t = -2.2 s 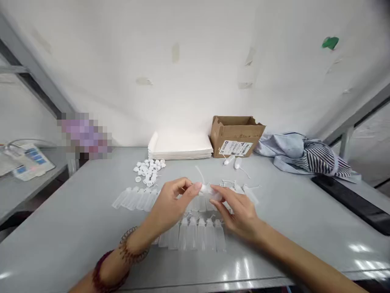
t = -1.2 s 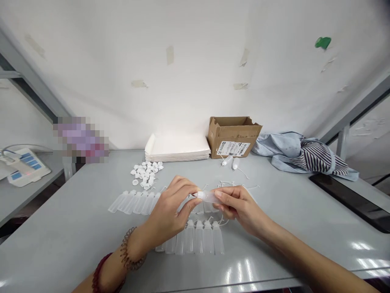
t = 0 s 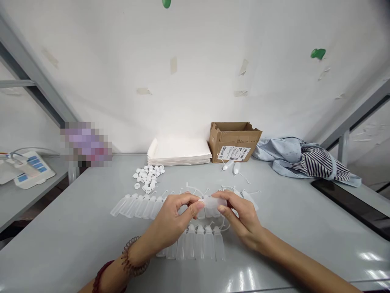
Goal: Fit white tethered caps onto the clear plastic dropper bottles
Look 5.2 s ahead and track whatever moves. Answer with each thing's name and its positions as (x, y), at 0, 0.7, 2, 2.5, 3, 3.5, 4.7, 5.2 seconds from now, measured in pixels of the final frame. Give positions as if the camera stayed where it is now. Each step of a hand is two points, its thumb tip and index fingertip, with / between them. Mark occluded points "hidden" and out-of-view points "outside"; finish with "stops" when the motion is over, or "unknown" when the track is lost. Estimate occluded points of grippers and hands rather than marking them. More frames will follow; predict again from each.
clear plastic dropper bottle: (211, 203) (215, 191) (229, 165) stops
white bottle cap: (201, 202) (207, 191) (225, 168) stops
clear plastic dropper bottle: (251, 201) (251, 201) (251, 201) (251, 201) (251, 201) (250, 199) (214, 200) (218, 202)
white bottle cap: hidden hidden hidden hidden (156, 179) (155, 180) (200, 193) (202, 197)
left hand: (203, 203)/(202, 218) (196, 196)/(200, 196) (174, 175)/(171, 167) (146, 181)/(148, 183) (156, 181)/(155, 177) (156, 180)/(155, 183) (201, 191)/(199, 189) (205, 197)/(202, 192)
right hand: (221, 205)/(211, 201) (223, 183)/(218, 189) (242, 167)/(246, 167) (249, 198)/(255, 198) (253, 203)/(249, 189) (251, 205)/(246, 198) (212, 210)/(204, 196) (212, 211)/(204, 198)

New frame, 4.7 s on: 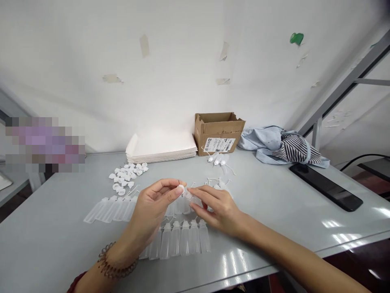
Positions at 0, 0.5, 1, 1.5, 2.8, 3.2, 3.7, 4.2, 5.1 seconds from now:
clear plastic dropper bottle: (189, 197) (192, 199) (195, 204) (195, 205) (196, 213) (199, 216) (202, 214) (198, 204) (196, 195)
white bottle cap: (182, 189) (184, 192) (188, 198) (187, 200) (190, 208) (191, 210) (195, 212) (187, 200) (187, 196)
left hand: (182, 187)/(180, 184) (186, 192)/(183, 187) (187, 199)/(188, 190) (190, 198)/(191, 200) (192, 201)/(183, 220) (193, 210)/(194, 220) (193, 205)/(184, 229) (186, 195)/(184, 216) (185, 197)/(185, 208)
right hand: (194, 205)/(186, 191) (194, 206)/(186, 193) (192, 210)/(190, 196) (191, 213)/(197, 189) (192, 221)/(197, 210) (195, 214)/(200, 197) (195, 219)/(200, 212) (193, 212)/(196, 200) (200, 188)/(200, 204)

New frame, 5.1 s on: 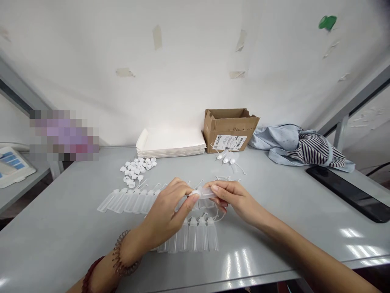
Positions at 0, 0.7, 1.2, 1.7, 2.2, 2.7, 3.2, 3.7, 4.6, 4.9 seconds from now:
clear plastic dropper bottle: (206, 193) (211, 160) stops
white bottle cap: (196, 194) (203, 159) stops
left hand: (195, 194)/(194, 206) (180, 181)/(180, 182) (179, 179)/(180, 181) (179, 178)/(179, 178) (180, 178)/(178, 178) (152, 165)/(152, 165) (135, 175)/(138, 176) (144, 176)/(146, 176) (166, 176)/(164, 173) (166, 176)/(165, 173)
right hand: (211, 186)/(210, 203) (227, 163)/(228, 153) (219, 171)/(213, 172) (224, 166)/(218, 167) (316, 144)/(319, 146) (246, 158)/(244, 161) (238, 165)/(237, 170) (238, 166)/(237, 170) (235, 192)/(230, 183) (235, 191)/(230, 185)

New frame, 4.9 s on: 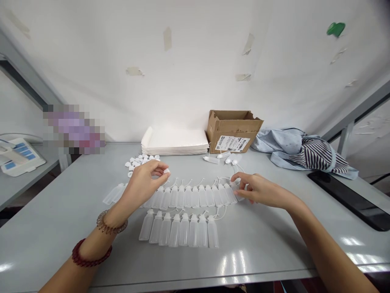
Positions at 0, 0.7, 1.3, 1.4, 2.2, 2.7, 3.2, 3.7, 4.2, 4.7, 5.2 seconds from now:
clear plastic dropper bottle: (238, 191) (237, 188) (241, 176) (238, 175) (209, 195) (213, 199) (213, 205) (216, 207) (218, 206) (218, 208) (220, 210)
white bottle cap: (167, 171) (167, 171) (167, 171) (170, 172) (201, 195) (204, 197) (206, 202) (207, 205) stops
left hand: (170, 173)/(168, 170) (170, 172)/(169, 171) (169, 173)/(170, 171) (172, 173)/(172, 171) (203, 198)/(212, 192) (209, 201)/(207, 196) (211, 207)/(205, 206) (209, 210)/(210, 210) (213, 210)/(210, 204) (210, 206)/(213, 210) (210, 206)/(209, 208)
right hand: (236, 191)/(231, 185) (239, 191)/(232, 184) (238, 178)/(234, 175) (235, 176)/(232, 171) (210, 199)/(204, 192) (214, 201)/(207, 196) (217, 204)/(211, 208) (215, 210)/(208, 203) (212, 212)/(208, 205) (210, 211)/(204, 202) (215, 205)/(206, 198)

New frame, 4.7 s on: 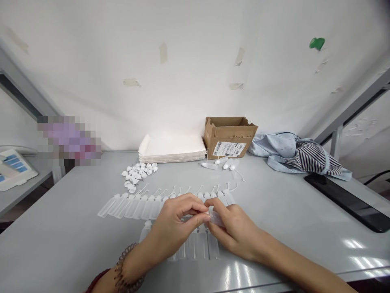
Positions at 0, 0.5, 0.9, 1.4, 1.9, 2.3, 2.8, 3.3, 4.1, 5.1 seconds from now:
clear plastic dropper bottle: (216, 218) (219, 220) (221, 222) (222, 221) (222, 222) (223, 224) (216, 221) (220, 224) (221, 212) (219, 215)
white bottle cap: (208, 213) (205, 214) (211, 219) (210, 216) (209, 218) (212, 221) (211, 218) (214, 219) (206, 210) (207, 213)
left hand: (209, 215)/(212, 219) (209, 215)/(208, 218) (210, 221)/(217, 224) (211, 221)/(217, 216) (210, 217)/(211, 223) (209, 224)/(218, 222) (212, 215)/(206, 229) (213, 215)/(204, 223) (204, 208)/(202, 218) (204, 211)/(200, 224)
right hand: (209, 221)/(203, 211) (214, 214)/(204, 206) (212, 229)/(210, 218) (215, 226)/(212, 219) (216, 218)/(214, 222) (211, 230)/(213, 232) (214, 223)/(215, 231) (212, 224)/(215, 230) (208, 218)/(212, 215) (211, 220)/(207, 219)

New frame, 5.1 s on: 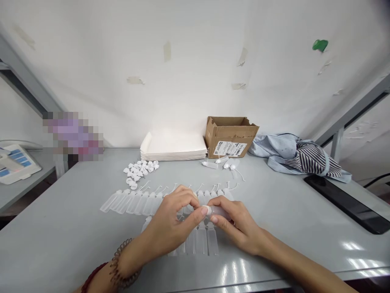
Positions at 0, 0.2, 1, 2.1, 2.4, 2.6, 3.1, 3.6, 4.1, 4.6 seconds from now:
clear plastic dropper bottle: (219, 212) (219, 215) (216, 225) (213, 165) (214, 160) stops
white bottle cap: (207, 210) (207, 213) (209, 225) (205, 164) (207, 160) stops
white bottle cap: hidden hidden hidden hidden hidden hidden (150, 175) (151, 175) (157, 176) (158, 176)
left hand: (205, 208)/(201, 220) (206, 210)/(203, 221) (213, 228)/(215, 241) (130, 164)/(135, 167) (141, 171)/(142, 166) (143, 170)/(143, 168) (147, 172)/(148, 175) (150, 173)/(151, 171) (155, 175)/(156, 170) (157, 174)/(159, 175)
right hand: (211, 217)/(207, 216) (214, 221)/(209, 212) (213, 226)/(230, 239) (212, 165)/(211, 162) (229, 160)/(229, 158) (229, 162)/(229, 164) (225, 180)/(227, 182) (232, 215)/(221, 186) (233, 216)/(221, 191) (232, 211)/(222, 194)

